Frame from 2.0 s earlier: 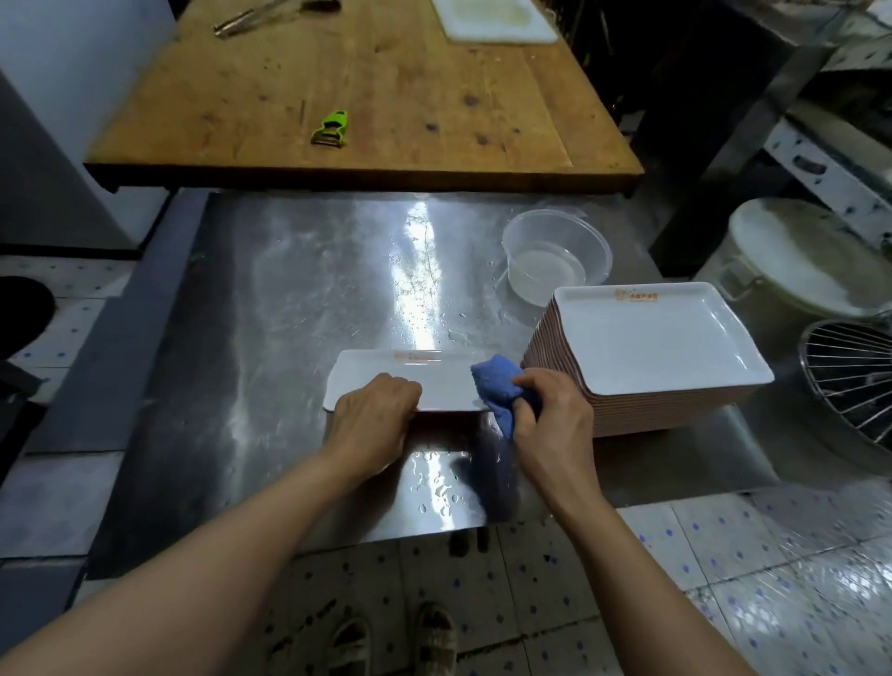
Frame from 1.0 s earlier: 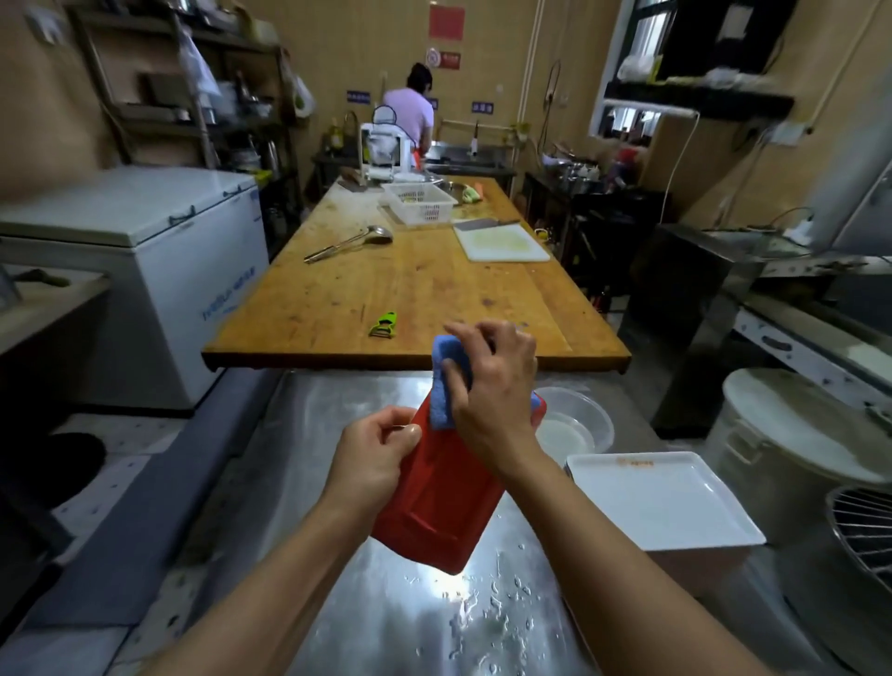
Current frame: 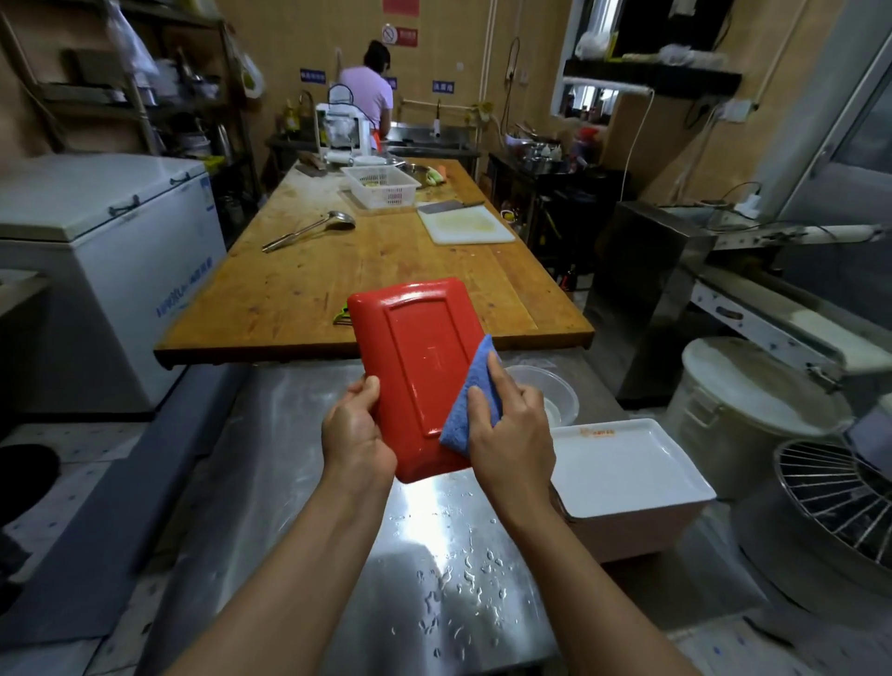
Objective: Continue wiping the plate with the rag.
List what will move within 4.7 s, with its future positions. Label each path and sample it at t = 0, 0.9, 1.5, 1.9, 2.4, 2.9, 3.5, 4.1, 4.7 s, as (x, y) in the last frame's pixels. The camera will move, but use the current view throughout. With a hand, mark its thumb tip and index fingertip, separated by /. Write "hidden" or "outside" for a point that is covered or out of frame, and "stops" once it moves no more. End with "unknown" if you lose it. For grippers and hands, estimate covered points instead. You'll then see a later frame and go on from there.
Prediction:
blue rag: (471, 397) (527, 376) (487, 402) (401, 382) (470, 392) (448, 467) (349, 476) (413, 496) (351, 583)
red and white rectangular plate: (422, 374) (455, 395) (451, 389) (460, 413) (409, 416) (339, 406) (284, 427) (300, 410) (277, 456)
left hand: (382, 375)/(379, 374) (378, 347)/(394, 352) (385, 367)/(409, 372) (369, 386)/(394, 380) (323, 406)/(337, 404) (260, 409)/(274, 400) (216, 449)/(223, 437) (226, 434)/(236, 426) (216, 473)/(219, 456)
right hand: (476, 383)/(494, 344) (524, 358)/(511, 343) (457, 418)/(457, 381) (395, 374)/(384, 338) (475, 368)/(484, 353) (449, 442)/(457, 455) (354, 452)/(375, 439) (411, 502)/(417, 479) (357, 538)/(364, 511)

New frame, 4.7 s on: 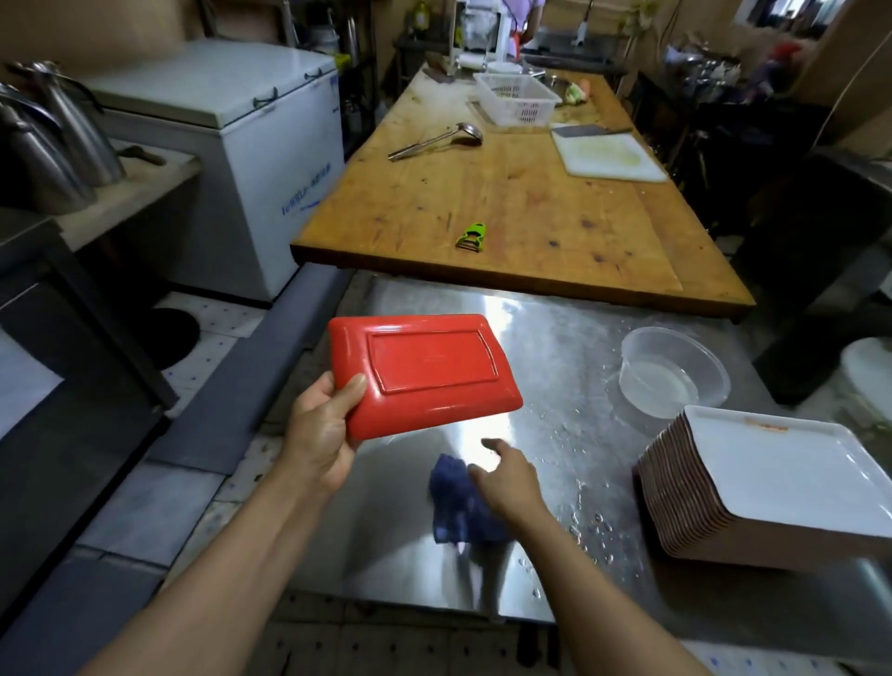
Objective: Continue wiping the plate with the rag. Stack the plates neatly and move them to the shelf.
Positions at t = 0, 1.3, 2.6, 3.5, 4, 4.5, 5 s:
blue rag: (460, 505) (479, 507) stops
red and white rectangular plate: (425, 372) (831, 465) (783, 466) hidden hidden hidden hidden
stack of red and white rectangular plates: (767, 492) (767, 492) (767, 492) (801, 493) (826, 499) (831, 527) (833, 532)
left hand: (367, 375)/(373, 360) (706, 449)/(731, 439) (711, 468)/(670, 429) (785, 484)/(708, 520) (763, 487)/(751, 492) (737, 464)/(750, 476) (754, 485)/(761, 486)
right hand: (474, 466)/(481, 441) outside outside (807, 386)/(758, 425) (863, 434)/(790, 463) (862, 524)/(828, 536) (805, 478)/(761, 475)

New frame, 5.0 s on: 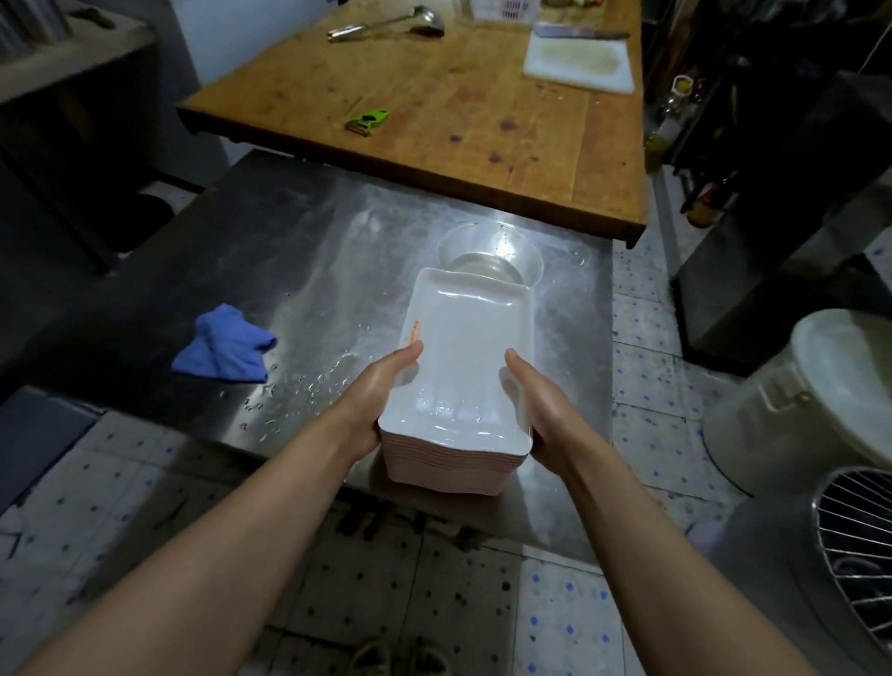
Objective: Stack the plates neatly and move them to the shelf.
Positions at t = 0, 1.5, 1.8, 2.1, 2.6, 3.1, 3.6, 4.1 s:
stack of red and white rectangular plates: (457, 387) (430, 464) (430, 464) (430, 464) hidden hidden hidden hidden
short stack of red and white rectangular plates: hidden (440, 340) (369, 303) (103, 261) outside outside outside outside
left hand: (423, 344)/(445, 352) (392, 312)/(417, 326) (296, 264)/(337, 279) outside/(17, 226) outside outside outside outside
right hand: (497, 352)/(488, 357) (481, 321)/(461, 322) (426, 264)/(399, 278) (191, 210)/(151, 232) outside outside outside outside

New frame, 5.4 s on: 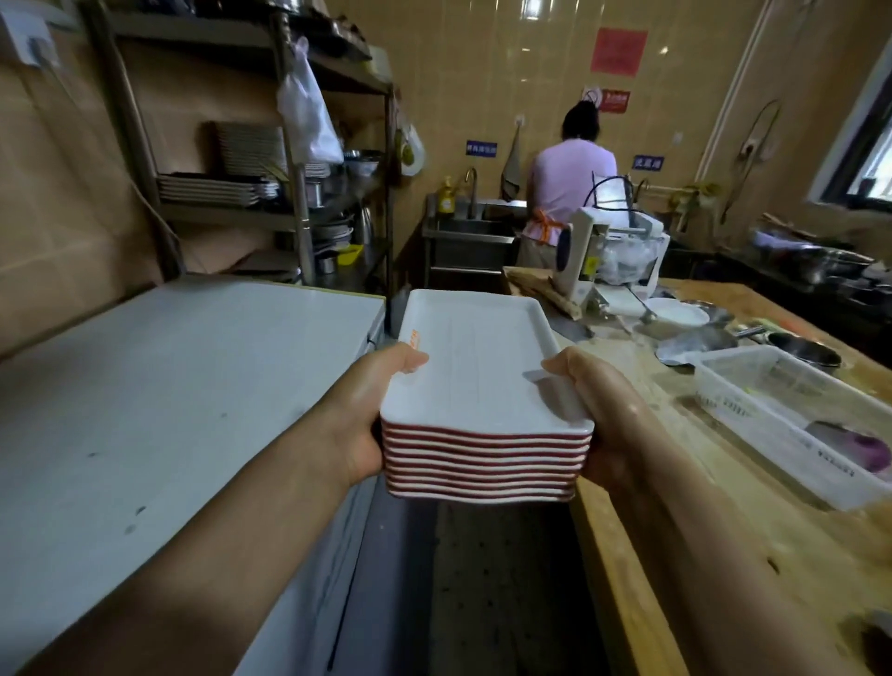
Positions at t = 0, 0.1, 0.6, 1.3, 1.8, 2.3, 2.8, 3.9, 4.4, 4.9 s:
short stack of red and white rectangular plates: (484, 393) (485, 343) (453, 248) (447, 197) (435, 187) (404, 170) (373, 160) (329, 150) stops
left hand: (433, 362)/(453, 366) (442, 318)/(460, 319) (428, 233)/(438, 237) (432, 189)/(439, 191) (422, 182)/(426, 180) (391, 167)/(396, 166) (358, 163)/(358, 164) (313, 152)/(313, 156) stops
right hand: (532, 371)/(534, 381) (523, 322)/(521, 328) (475, 237)/(474, 242) (460, 193)/(456, 192) (445, 183)/(441, 183) (411, 166)/(409, 168) (371, 157)/(367, 160) (319, 150)/(318, 150) (327, 142)/(318, 145) (330, 168)/(321, 150)

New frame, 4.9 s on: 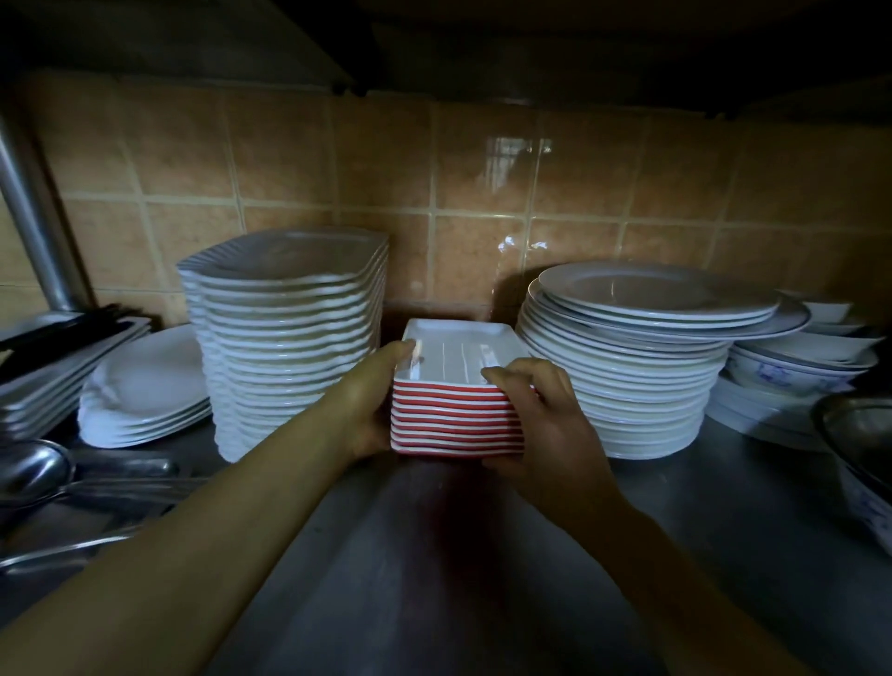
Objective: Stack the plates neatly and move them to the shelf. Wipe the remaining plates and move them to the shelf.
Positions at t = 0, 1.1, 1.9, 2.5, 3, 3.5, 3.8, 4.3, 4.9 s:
short stack of red and white rectangular plates: (457, 389) (455, 362) (463, 359) (412, 397) hidden hidden hidden hidden hidden
left hand: (423, 347)/(445, 368) (427, 421)/(433, 357) (438, 404)/(446, 348) (115, 642)/(82, 572) unknown
right hand: (476, 458)/(489, 374) (472, 421)/(479, 353) (468, 415)/(476, 344) (123, 620)/(164, 503) unknown

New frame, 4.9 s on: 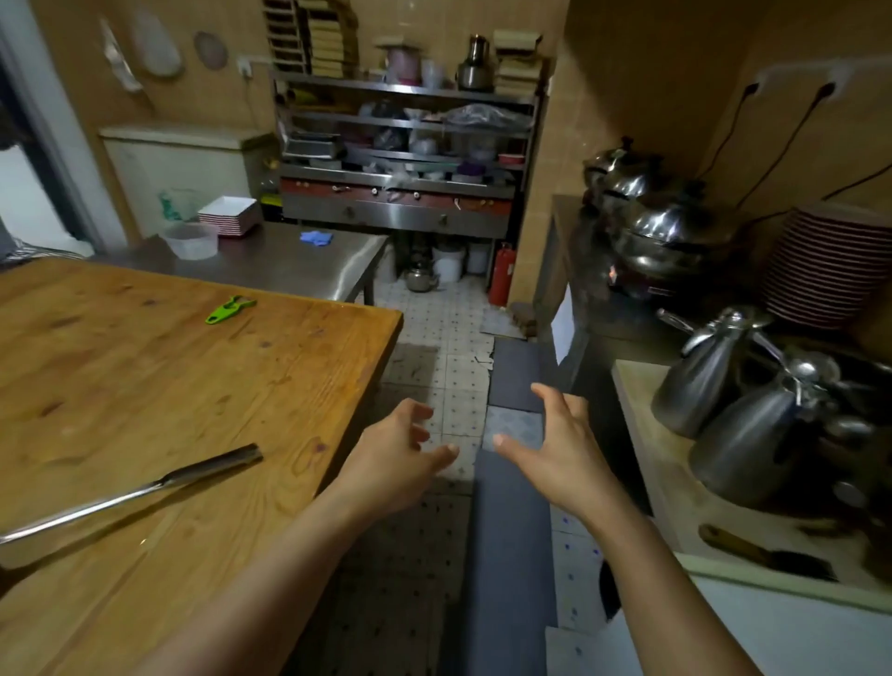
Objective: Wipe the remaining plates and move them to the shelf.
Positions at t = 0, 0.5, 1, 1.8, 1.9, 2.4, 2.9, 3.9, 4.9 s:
stack of red and white rectangular plates: (230, 215) (230, 215) (230, 215) (230, 215) (230, 215) (230, 215) (230, 215) (234, 216) (231, 235)
left hand: (457, 438)/(437, 401) (451, 273)/(441, 264) (472, 226)/(461, 221) (424, 180)/(412, 179) (415, 173)/(404, 173) (361, 168)/(349, 169) (317, 167)/(304, 170) (246, 193)/(248, 201) (246, 209)/(250, 223)
right hand: (492, 431)/(531, 376) (474, 285)/(498, 257) (484, 229)/(499, 213) (436, 180)/(439, 168) (428, 174)/(432, 163) (371, 164)/(366, 155) (321, 159)/(307, 151) (229, 187)/(205, 189) (226, 206)/(211, 218)

